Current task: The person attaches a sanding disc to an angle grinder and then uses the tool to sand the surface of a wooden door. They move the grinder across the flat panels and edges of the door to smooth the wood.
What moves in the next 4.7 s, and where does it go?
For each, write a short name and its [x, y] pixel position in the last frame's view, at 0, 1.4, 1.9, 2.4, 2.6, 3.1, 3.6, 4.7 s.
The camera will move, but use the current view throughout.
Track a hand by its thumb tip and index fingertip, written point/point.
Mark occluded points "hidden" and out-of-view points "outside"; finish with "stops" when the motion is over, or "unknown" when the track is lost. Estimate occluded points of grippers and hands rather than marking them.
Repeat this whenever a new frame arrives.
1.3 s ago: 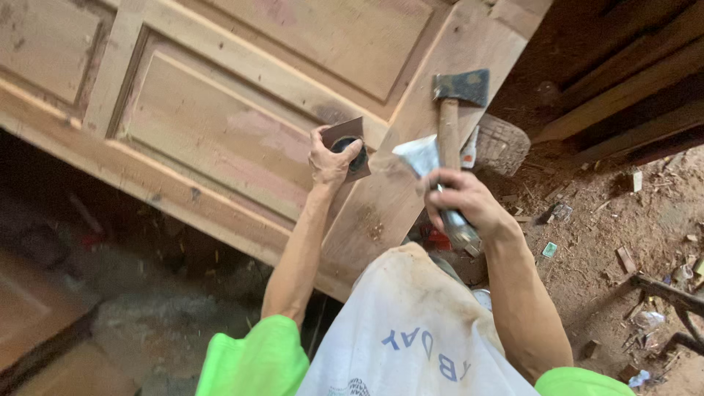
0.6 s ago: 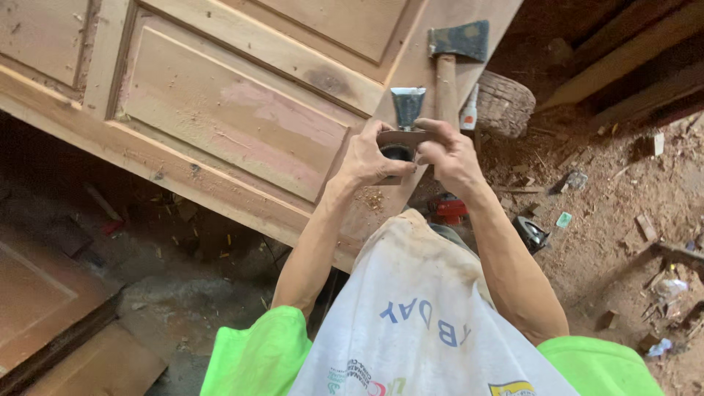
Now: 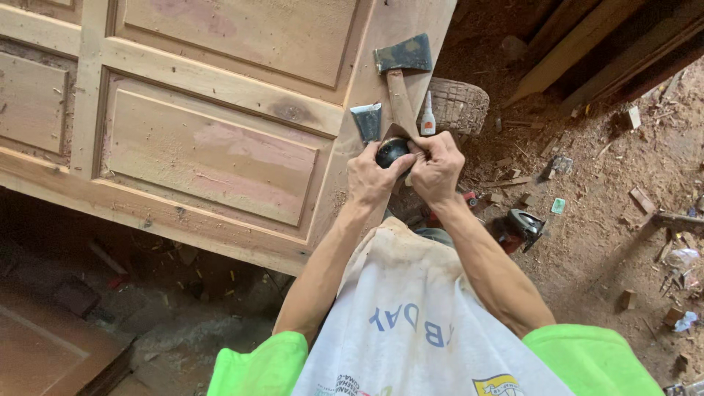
black round sanding pad with brown sandpaper: [394, 153] [396, 171] [396, 166] [408, 170] [413, 177] [421, 193] [432, 204] [392, 165]
left hand: [411, 156]/[391, 145] [410, 188]/[402, 164] [409, 180]/[401, 161] [419, 180]/[421, 163] [428, 183]/[429, 161] [434, 197]/[432, 192] [444, 201]/[445, 179] [400, 171]/[398, 154]
right hand: [415, 142]/[418, 140] [413, 144]/[408, 147] [414, 144]/[415, 145] [434, 140]/[438, 144] [427, 145]/[436, 145] [428, 152]/[433, 165] [496, 114]/[473, 130] [441, 166]/[441, 146]

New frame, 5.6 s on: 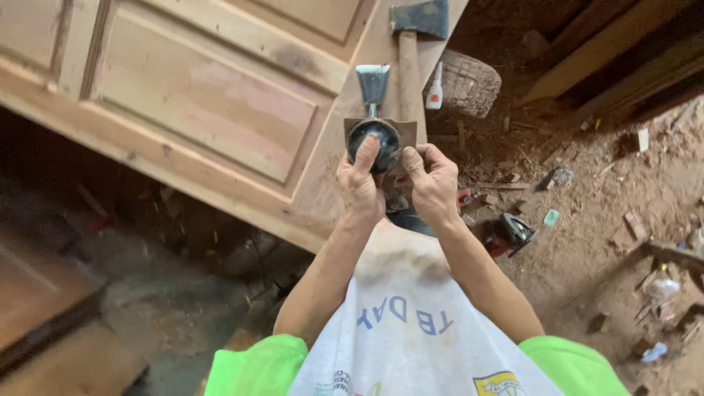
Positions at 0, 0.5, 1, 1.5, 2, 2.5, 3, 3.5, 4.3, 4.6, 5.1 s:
black round sanding pad with brown sandpaper: [374, 144] [352, 165] [278, 169] [304, 159] [353, 101] [370, 93] stops
wide-blade metal chisel: [373, 93] [373, 93] [373, 93] [373, 93] [386, 107] [399, 141] [380, 149] [407, 69] [418, 64] [412, 64] [402, 61]
hatchet with wooden handle: [410, 64] [410, 64] [410, 64] [410, 64] [410, 64] [410, 64] [458, 72] [449, 109] [420, 166] [419, 154] [411, 86]
left hand: [372, 143]/[379, 142] [349, 159]/[350, 153] [285, 168]/[285, 154] [306, 158]/[312, 150] [360, 95]/[347, 90] [365, 96]/[338, 74] [374, 163]/[377, 148] [420, 97]/[423, 79] [419, 82]/[426, 74] [412, 83]/[420, 76] [415, 94]/[420, 82]
right hand: [407, 153]/[402, 157] [379, 165]/[377, 172] [381, 160]/[386, 176] [330, 159]/[328, 168] [379, 143]/[399, 127] [395, 184]/[396, 172] [428, 136]/[449, 131] [405, 176]/[430, 157] [412, 192]/[420, 188] [410, 182]/[421, 178] [412, 120]/[416, 117]

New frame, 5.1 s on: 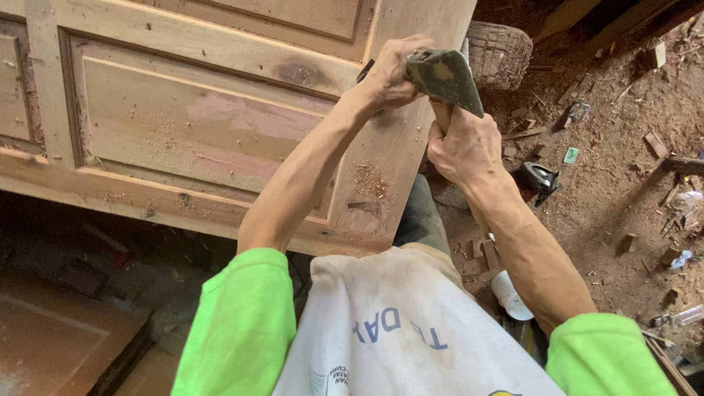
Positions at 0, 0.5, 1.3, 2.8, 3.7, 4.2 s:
wide-blade metal chisel: [416, 64] [416, 83] [431, 77] [413, 69] [418, 59] [431, 76]
hatchet with wooden handle: [449, 116] [424, 138] [440, 137] [425, 125] [421, 123] [419, 122]
left hand: [434, 83]/[437, 68] [429, 90]/[426, 79] [433, 85]/[442, 76] [433, 77]/[423, 63] [443, 68]/[431, 56] [444, 87]/[436, 70]
right hand: [444, 123]/[447, 117] [407, 118]/[418, 116] [415, 126]/[434, 120] [396, 104]/[435, 111] [391, 109]/[436, 109] [393, 108]/[431, 107]

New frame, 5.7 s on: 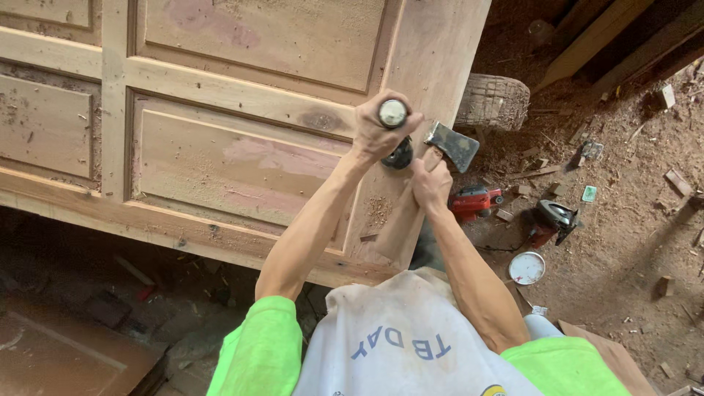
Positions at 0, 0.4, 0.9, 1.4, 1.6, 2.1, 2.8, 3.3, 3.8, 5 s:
black round sanding pad with brown sandpaper: [397, 153] [397, 153] [366, 135] [362, 140] [357, 140] [363, 153] [366, 188] [358, 211] [322, 258] [356, 217]
wide-blade metal chisel: [393, 113] [385, 118] [410, 112] [421, 73] [418, 88] [418, 88] [418, 88] [418, 88] [418, 88] [415, 129]
hatchet with wooden handle: [427, 176] [396, 180] [390, 177] stops
left hand: [418, 115]/[408, 108] [420, 120]/[407, 106] [382, 136]/[344, 116] [377, 146]/[348, 121] [373, 149]/[345, 123] [373, 150]/[363, 145] [378, 196]/[374, 168] [369, 197]/[377, 196] [330, 269]/[345, 251] [358, 208]/[356, 199]
right hand: [416, 159]/[425, 166] [399, 154]/[416, 150] [404, 120]/[410, 116] [434, 72]/[434, 75] [415, 99]/[411, 107] [381, 146]/[390, 148] [400, 172]/[404, 162] [389, 205]/[397, 208] [462, 154]/[469, 168] [426, 148]/[434, 142]

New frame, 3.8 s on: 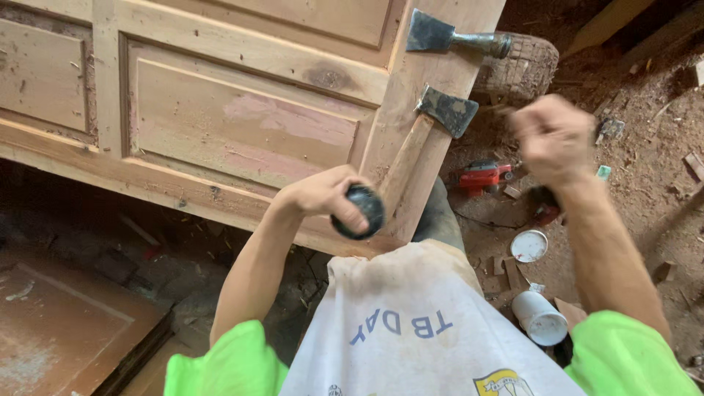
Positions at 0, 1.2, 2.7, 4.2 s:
black round sanding pad with brown sandpaper: [357, 212] [383, 173] [489, 209] [508, 186]
wide-blade metal chisel: [455, 38] [459, 83] [547, 194] hidden
hatchet with wooden handle: [419, 137] [419, 137] [530, 214] [559, 159]
left hand: [360, 227]/[376, 211] [387, 170]/[384, 161] [500, 191]/[492, 198] [517, 172]/[516, 160]
right hand: [514, 112]/[519, 129] [467, 108]/[476, 102] [521, 199]/[517, 210] [558, 171]/[561, 167]

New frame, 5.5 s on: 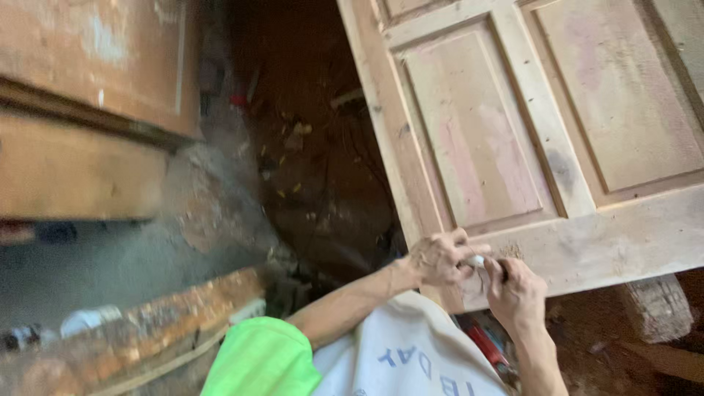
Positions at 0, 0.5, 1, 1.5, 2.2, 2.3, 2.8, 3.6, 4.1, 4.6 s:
black round sanding pad with brown sandpaper: hidden hidden hidden [295, 39] outside outside outside outside outside outside
small white glue bottle: [474, 261] [428, 201] [350, 141] [307, 27] outside outside outside outside hidden hidden
left hand: [472, 262]/[488, 244] [424, 208]/[438, 193] [348, 149]/[359, 139] [304, 33]/[307, 19] outside outside outside outside outside outside
right hand: [490, 257]/[493, 259] [442, 196]/[445, 197] [357, 139]/[360, 138] [302, 26]/[309, 30] outside outside outside outside outside [345, 12]/[339, 13]

